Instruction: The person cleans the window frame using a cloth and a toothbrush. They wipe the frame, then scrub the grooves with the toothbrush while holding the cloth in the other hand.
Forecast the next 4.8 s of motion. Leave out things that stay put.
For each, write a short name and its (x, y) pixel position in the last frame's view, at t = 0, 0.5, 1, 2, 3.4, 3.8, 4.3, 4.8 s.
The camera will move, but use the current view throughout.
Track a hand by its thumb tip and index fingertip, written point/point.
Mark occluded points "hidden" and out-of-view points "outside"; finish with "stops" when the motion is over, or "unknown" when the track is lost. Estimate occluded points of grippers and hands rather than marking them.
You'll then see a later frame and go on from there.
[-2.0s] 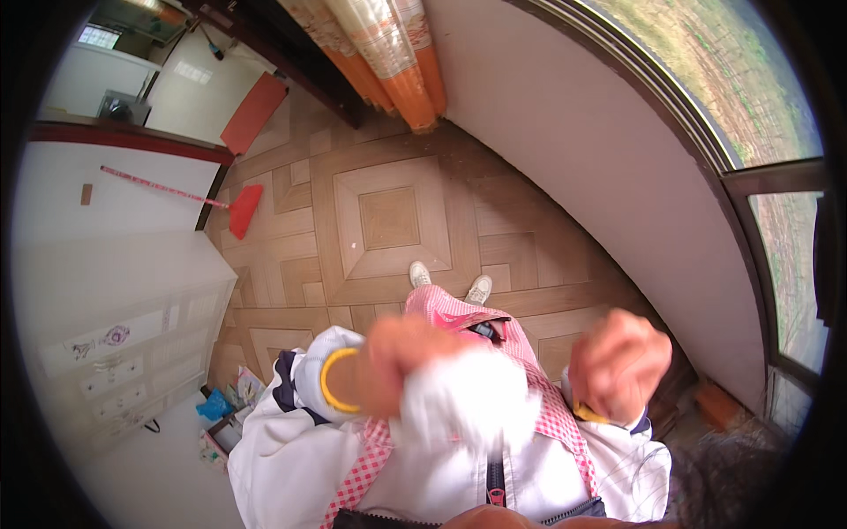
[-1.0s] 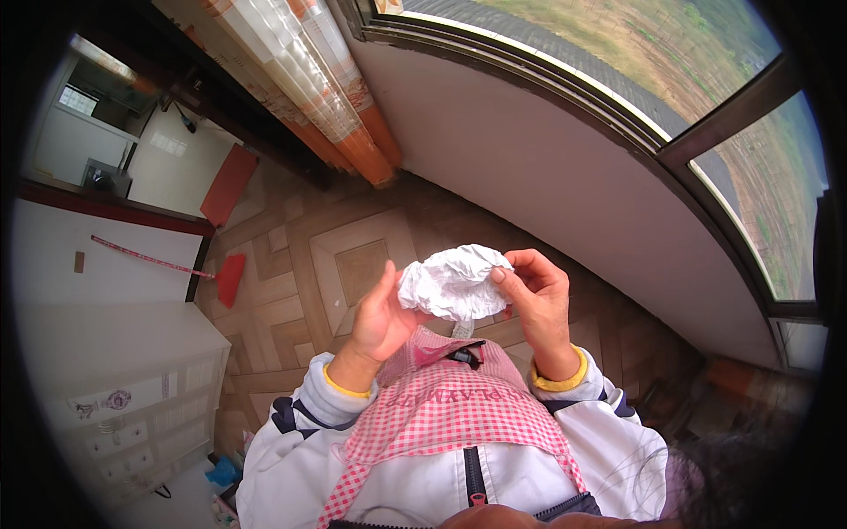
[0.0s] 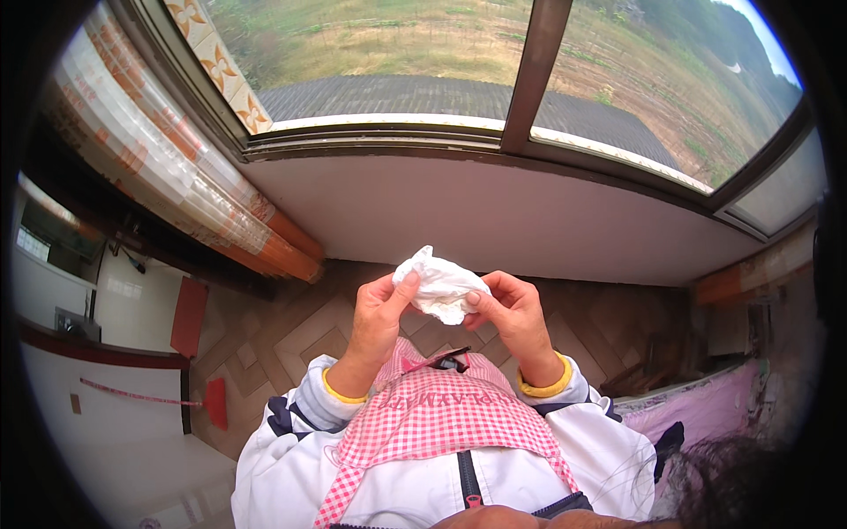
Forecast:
crumpled white tissue: (441, 286) (435, 246) (286, 334) (461, 280) hidden hidden hidden hidden
white and green toothbrush: hidden hidden hidden (587, 465) (587, 465) (587, 465) (587, 465) (569, 454)
left hand: (409, 275)/(426, 271) (417, 233)/(424, 226) (224, 245)/(238, 273) (446, 287)/(469, 274) (474, 458)/(479, 449) (508, 448)/(510, 440) (570, 457)/(572, 458) (581, 439)/(583, 433)
right hand: (469, 296)/(465, 291) (460, 259)/(460, 249) (320, 396)/(309, 376) (457, 289)/(469, 273) (495, 514)/(497, 507) (537, 500)/(538, 494) (558, 479)/(556, 474) (559, 447)/(552, 450)

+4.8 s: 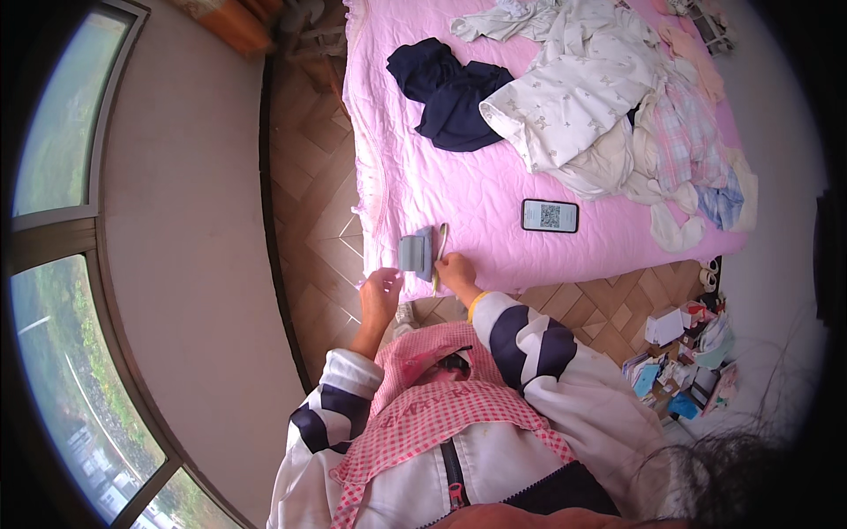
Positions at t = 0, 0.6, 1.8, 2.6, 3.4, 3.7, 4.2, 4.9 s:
white and green toothbrush: (439, 257) (493, 266) (291, 425) (218, 426) (187, 443) (182, 444) (196, 471) (188, 466)
gray groove cleaner with blue cloth: (416, 253) (429, 259) (277, 504) (188, 466) (195, 493) (195, 490) (189, 486) (200, 507)
left hand: (399, 279)/(392, 271) (429, 266)/(405, 250) (282, 492)/(278, 495) (197, 454)/(185, 459) (205, 486)/(192, 486) (205, 484)/(191, 485) (198, 479)/(185, 480) (208, 498)/(199, 501)
right hand: (435, 261)/(442, 265) (489, 273)/(487, 271) (307, 423)/(298, 416) (226, 422)/(223, 419) (191, 450)/(185, 444) (182, 450)/(180, 444) (196, 473)/(193, 470) (195, 470)/(195, 471)

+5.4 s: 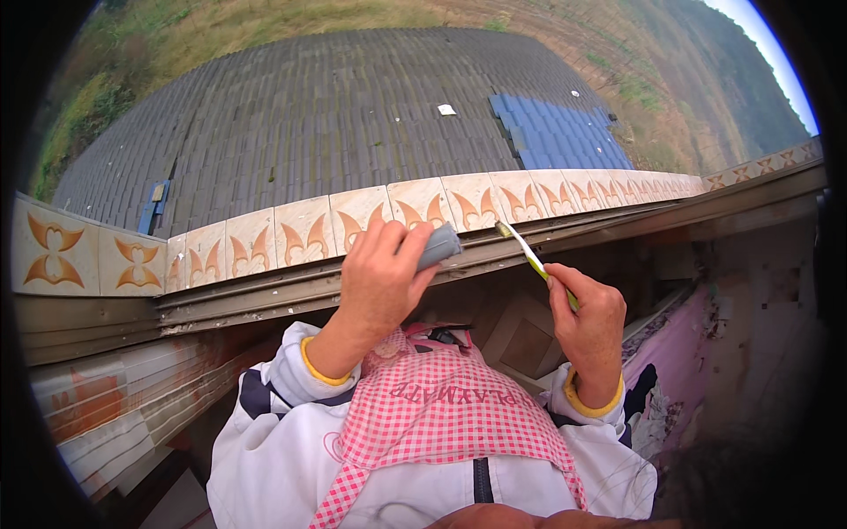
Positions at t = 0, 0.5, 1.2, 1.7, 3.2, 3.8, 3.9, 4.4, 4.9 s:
white and green toothbrush: (536, 263) (539, 286) (513, 246) (460, 255) (235, 297) (220, 279) (252, 271) (437, 268) (493, 265)
gray groove cleaner with blue cloth: (431, 247) (429, 252) (393, 258) (393, 267) (201, 303) (162, 303) (156, 303) (211, 300) (344, 273)
left hand: (427, 266)/(427, 230) (418, 268)/(425, 236) (385, 275)/(390, 239) (373, 284)/(389, 252) (187, 312)/(190, 289) (148, 307)/(149, 295) (146, 311)/(148, 297) (196, 307)/(197, 297) (312, 288)/(317, 272)
right hand: (549, 279)/(547, 272) (552, 303)/(551, 289) (534, 262)/(520, 252) (490, 266)/(478, 259) (264, 316)/(261, 308) (245, 288)/(242, 284) (282, 272)/(274, 267) (461, 280)/(452, 267) (516, 278)/(509, 263)

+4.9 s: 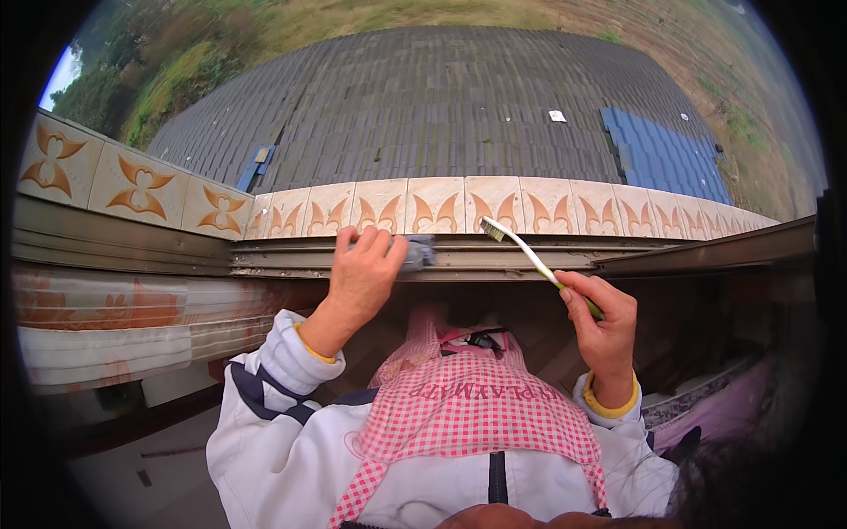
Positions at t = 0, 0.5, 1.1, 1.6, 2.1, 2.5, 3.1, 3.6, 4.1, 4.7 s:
white and green toothbrush: (545, 271) (585, 291) (588, 292) (616, 313) (608, 303) (628, 298) (618, 307) (612, 297) (606, 302) (601, 301)
gray groove cleaner with blue cloth: (408, 253) (467, 261) (451, 254) (532, 277) (514, 281) (556, 279) (556, 281) (550, 280) (511, 293) (523, 321)
left hand: (375, 260)/(382, 246) (430, 279)/(443, 254) (420, 269)/(428, 253) (499, 300)/(522, 271) (495, 303)/(514, 276) (542, 292)/(551, 274) (540, 294)/(555, 280) (541, 295)/(559, 271) (502, 305)/(516, 280) (508, 334)/(527, 309)
right hand: (566, 291)/(561, 273) (600, 312)/(601, 293) (606, 317)/(608, 298) (628, 335)/(631, 322) (623, 324)/(621, 313) (646, 318)/(642, 306) (633, 324)/(631, 312) (629, 311)/(626, 303) (625, 321)/(622, 306) (625, 318)/(618, 306)

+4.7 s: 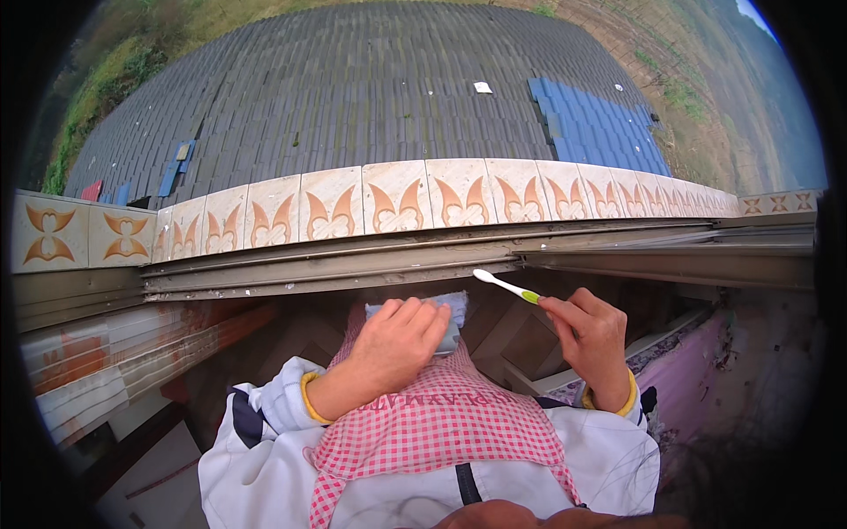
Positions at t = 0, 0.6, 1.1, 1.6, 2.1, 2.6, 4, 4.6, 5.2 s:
white and green toothbrush: (528, 295) (397, 291) (431, 287) (373, 285) (358, 285) (276, 291) (222, 290) (171, 293) (248, 283)
gray groove cleaner with blue cloth: (441, 323) (364, 342) (368, 350) (344, 350) (295, 349) (263, 351) (248, 360) (236, 360) (185, 333)
orange and white floral curtain: (119, 364) (119, 364) (119, 364) (119, 364) (119, 364) (119, 364) (119, 364) (119, 364) (89, 378)
left hand: (425, 338)/(443, 309) (362, 367)/(361, 325) (367, 374)/(361, 335) (344, 376)/(335, 336) (298, 373)/(283, 335) (271, 376)/(252, 339) (258, 383)/(236, 351) (246, 383)/(224, 351) (187, 350)/(177, 336)
right hand: (557, 312)/(547, 301) (447, 303)/(425, 293) (465, 298)/(445, 288) (409, 291)/(385, 287) (383, 292)/(361, 289) (302, 298)/(279, 292) (245, 300)/(227, 292) (194, 293)/(184, 291) (269, 290)/(254, 285)

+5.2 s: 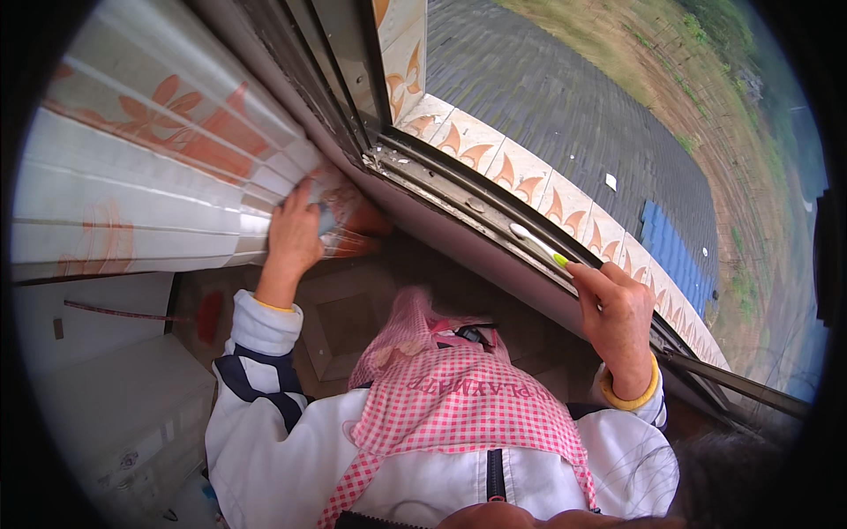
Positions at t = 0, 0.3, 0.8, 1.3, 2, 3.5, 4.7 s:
white and green toothbrush: (559, 259) (567, 267) (492, 213) (464, 194) (619, 311) (648, 364) (649, 378)
gray groove cleaner with blue cloth: (322, 218) (233, 222) (259, 213) (316, 214) (514, 267) (595, 301) (587, 314)
orange and white floral curtain: (179, 179) (136, 212) (122, 223) (139, 212) (253, 188) stops
left hand: (309, 236)/(308, 214) (236, 238)/(226, 217) (257, 231)/(247, 205) (307, 236)/(306, 202) (481, 274)/(523, 242) (579, 313)/(603, 300) (556, 320)/(598, 307)
right hand: (581, 281)/(574, 268) (584, 287)/(580, 277) (523, 237)/(513, 225) (497, 220)/(487, 208) (610, 337)/(623, 325) (638, 383)/(654, 374) (645, 397)/(653, 387)

